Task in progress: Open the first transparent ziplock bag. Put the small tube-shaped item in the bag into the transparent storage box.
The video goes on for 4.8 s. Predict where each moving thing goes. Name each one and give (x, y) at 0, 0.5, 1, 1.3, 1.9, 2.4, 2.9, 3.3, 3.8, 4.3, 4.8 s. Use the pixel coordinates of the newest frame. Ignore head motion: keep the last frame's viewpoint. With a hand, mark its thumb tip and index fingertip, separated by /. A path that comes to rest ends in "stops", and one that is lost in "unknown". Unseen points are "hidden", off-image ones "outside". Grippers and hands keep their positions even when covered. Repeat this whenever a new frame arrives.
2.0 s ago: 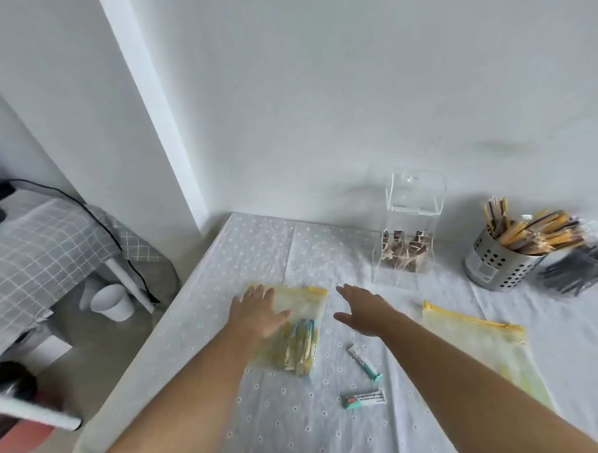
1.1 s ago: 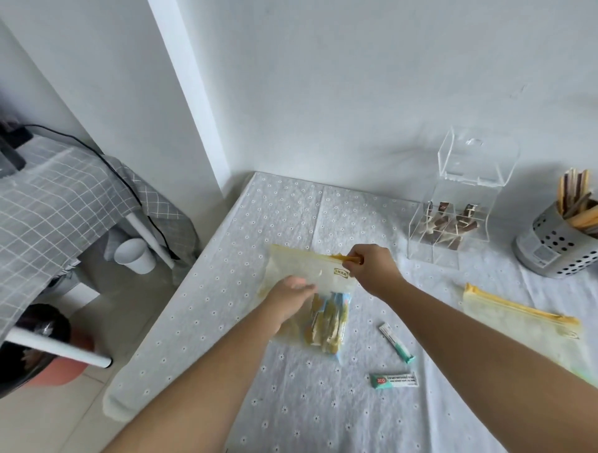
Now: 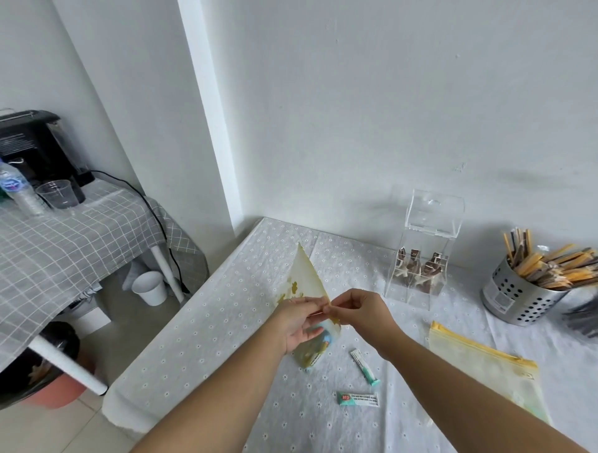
ziplock bag with pale yellow seal: (306, 301) (310, 301) (315, 310) (313, 310) (315, 311) (321, 314) (319, 298) (327, 311) (340, 330) (341, 329) (326, 311)
bunch of blue and white sachets: hidden hidden hidden hidden hidden hidden hidden hidden hidden (317, 340) (321, 329)
left hand: (329, 303)/(328, 303) (333, 301)/(338, 305) (327, 307)/(330, 313) (316, 314)/(313, 320) (294, 285)/(294, 290) (323, 282)/(315, 284) (294, 266)/(289, 270) (295, 310)/(300, 299) (313, 295)/(318, 290) (314, 295)/(319, 291) (314, 279)/(317, 278)
right hand: (324, 309)/(330, 309) (344, 301)/(343, 310) (339, 300)/(337, 305) (338, 303)/(336, 306) (347, 300)/(351, 300) (333, 285)/(334, 290) (359, 291)/(359, 296) (357, 300)/(363, 297) (314, 353)/(318, 327) (328, 336)/(324, 329) (324, 314)/(320, 318)

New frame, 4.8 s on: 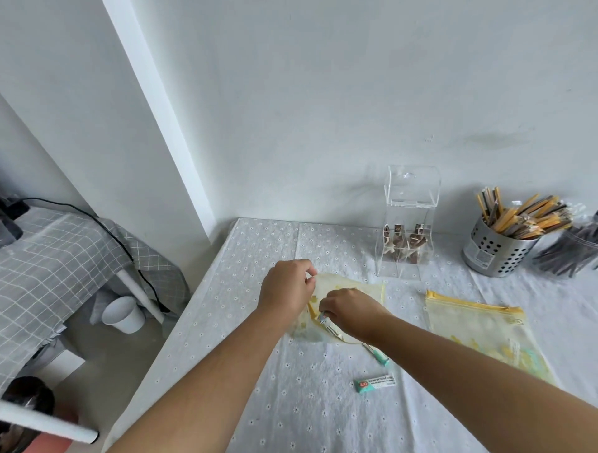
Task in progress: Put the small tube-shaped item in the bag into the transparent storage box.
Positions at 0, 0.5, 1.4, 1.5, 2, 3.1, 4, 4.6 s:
ziplock bag with pale yellow seal: (335, 306) (347, 254) (367, 269) (369, 270) (360, 277) (355, 292) (362, 274) (366, 280)
bunch of blue and white sachets: (328, 323) (407, 228) (413, 259) (411, 260) (415, 251) (415, 251) (415, 251) hidden
bunch of blue and white sachets: hidden hidden hidden hidden hidden (325, 294) (421, 217) (411, 255)
left hand: (314, 275)/(316, 274) (323, 234)/(328, 234) (340, 247)/(344, 247) (340, 247)/(344, 246) (336, 249)/(337, 246) (325, 262)/(328, 259) (337, 238)/(341, 239) (338, 245)/(340, 245)
right hand: (329, 308)/(324, 312) (430, 211)/(421, 211) (417, 247)/(412, 250) (420, 244)/(410, 247) (369, 262)/(363, 260) (324, 287)/(320, 288) (433, 203)/(427, 205) (421, 237)/(413, 241)

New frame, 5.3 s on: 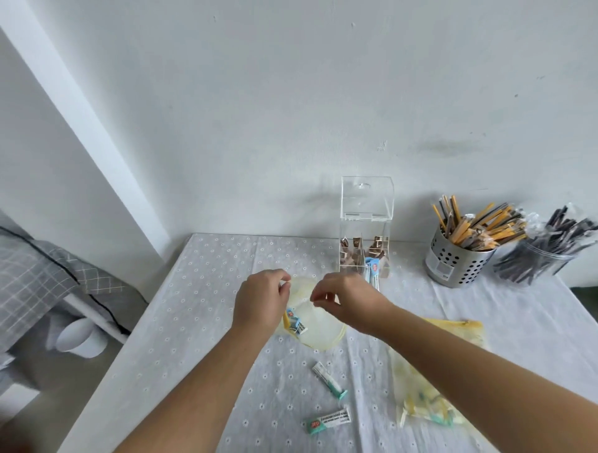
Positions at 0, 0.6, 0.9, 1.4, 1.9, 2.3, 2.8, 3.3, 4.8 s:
ziplock bag with pale yellow seal: (313, 316) (315, 329) (316, 327) (314, 324) (317, 312) (319, 307) (322, 311) (324, 311) (323, 321)
bunch of blue and white sachets: hidden hidden (292, 325) (292, 319) (304, 318) (367, 248) (372, 269) (373, 271) (375, 275)
bunch of blue and white sachets: hidden hidden hidden hidden hidden (304, 323) (304, 323) (304, 323) (297, 313)
left hand: (288, 278)/(289, 272) (283, 295)/(288, 290) (284, 295)/(288, 290) (283, 291)/(287, 285) (290, 273)/(295, 272) (289, 270)/(296, 268) (290, 275)/(296, 275) (293, 274)/(298, 274) (291, 287)/(295, 284)
right hand: (316, 301)/(312, 300) (293, 335)/(293, 319) (298, 329)/(294, 318) (296, 315)/(300, 312) (307, 307)/(301, 311) (375, 235)/(372, 236) (379, 251)/(372, 252) (386, 250)/(372, 255) (298, 316)/(300, 314)

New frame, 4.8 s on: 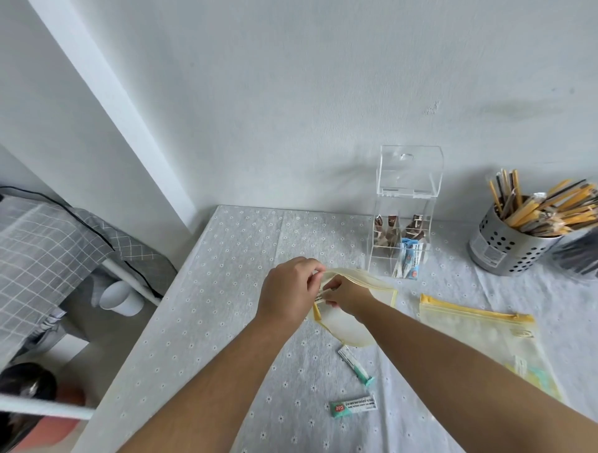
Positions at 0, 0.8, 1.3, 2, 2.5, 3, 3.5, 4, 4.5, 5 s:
ziplock bag with pale yellow seal: (353, 308) (355, 293) (355, 295) (361, 299) (362, 300) (362, 301) (364, 301) (366, 302) (350, 275) (319, 278)
bunch of blue and white sachets: (323, 295) (410, 250) (410, 257) (409, 253) (414, 249) (411, 254) stops
left hand: (319, 270)/(324, 267) (330, 253)/(336, 252) (325, 261)/(331, 260) (332, 264)/(338, 262) (333, 264)/(339, 262) (333, 264)/(339, 262) (334, 264)/(340, 262) (335, 264)/(340, 262) (320, 245)/(328, 247) (276, 274)/(281, 274)
right hand: (324, 297)/(326, 296) (427, 231)/(412, 230) (430, 224)/(410, 232) (430, 223)/(411, 233) (439, 210)/(414, 224) (433, 224)/(411, 236) (417, 243)/(408, 243) (417, 241)/(403, 241) (415, 269)/(393, 235) (348, 264)/(347, 268)

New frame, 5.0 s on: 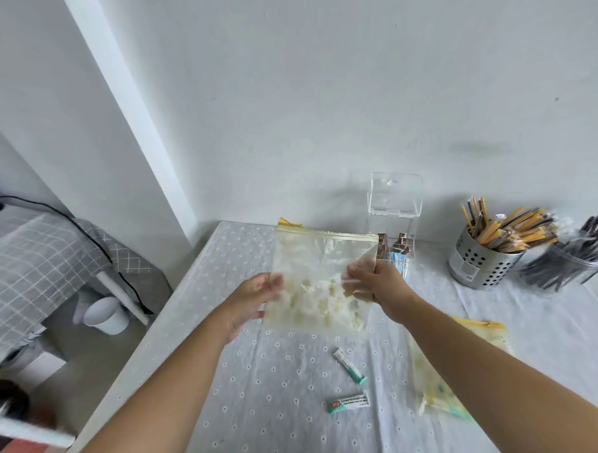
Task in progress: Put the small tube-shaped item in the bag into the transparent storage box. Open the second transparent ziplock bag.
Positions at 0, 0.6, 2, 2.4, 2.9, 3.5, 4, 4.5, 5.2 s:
ziplock bag with pale yellow seal: (320, 280) (275, 334) (271, 340) stops
ziplock bag with bright yellow zipper: (453, 369) (453, 369) (453, 369) (467, 374) (405, 299) (327, 316) (336, 314) stops
left hand: (288, 270)/(287, 276) (244, 331)/(229, 308) (427, 336)/(418, 302) (426, 315)/(428, 318) (361, 255)/(359, 249) (327, 280)/(326, 285) (334, 283)/(335, 290) (347, 300)/(345, 314) (333, 293)/(334, 310)
right hand: (346, 269)/(345, 272) (298, 321)/(315, 295) (466, 338)/(463, 305) (467, 331)/(469, 324) (412, 289)/(413, 292) (330, 292)/(325, 297) (334, 289)/(334, 294) (341, 285)/(339, 289) (344, 280)/(348, 296)

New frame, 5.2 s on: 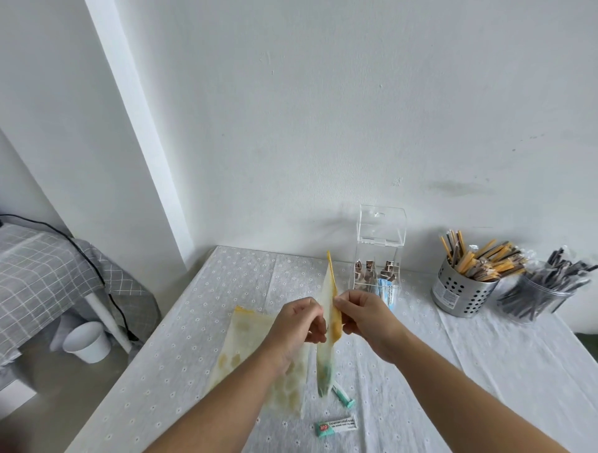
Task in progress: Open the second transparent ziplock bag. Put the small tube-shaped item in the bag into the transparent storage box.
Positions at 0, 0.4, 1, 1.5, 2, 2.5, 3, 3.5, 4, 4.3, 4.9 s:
ziplock bag with bright yellow zipper: (328, 327) (327, 319) (335, 309) (329, 323) (325, 311) (327, 317) (328, 307) (320, 309) (307, 331) (306, 332) (304, 325)
bunch of green and white sachets: hidden hidden hidden hidden hidden hidden (332, 310) (332, 310) (332, 310) (277, 338) (282, 328)
left hand: (323, 311)/(324, 325) (336, 322)/(335, 339) (319, 310)/(319, 327) (315, 310)/(311, 317) (320, 308)/(317, 305) (290, 276)/(288, 284) (285, 286)/(287, 287) (289, 279)/(290, 283) (285, 297)/(285, 301) (281, 299)/(281, 301) (282, 293)/(282, 296)
right hand: (333, 300)/(337, 313) (331, 303)/(331, 312) (343, 314)/(351, 323) (335, 310)/(338, 317) (334, 287)/(335, 290) (379, 298)/(377, 304) (361, 278)/(350, 279) (336, 291)/(343, 276) (282, 345)/(269, 322) (279, 347)/(273, 336) (289, 327)/(289, 333)

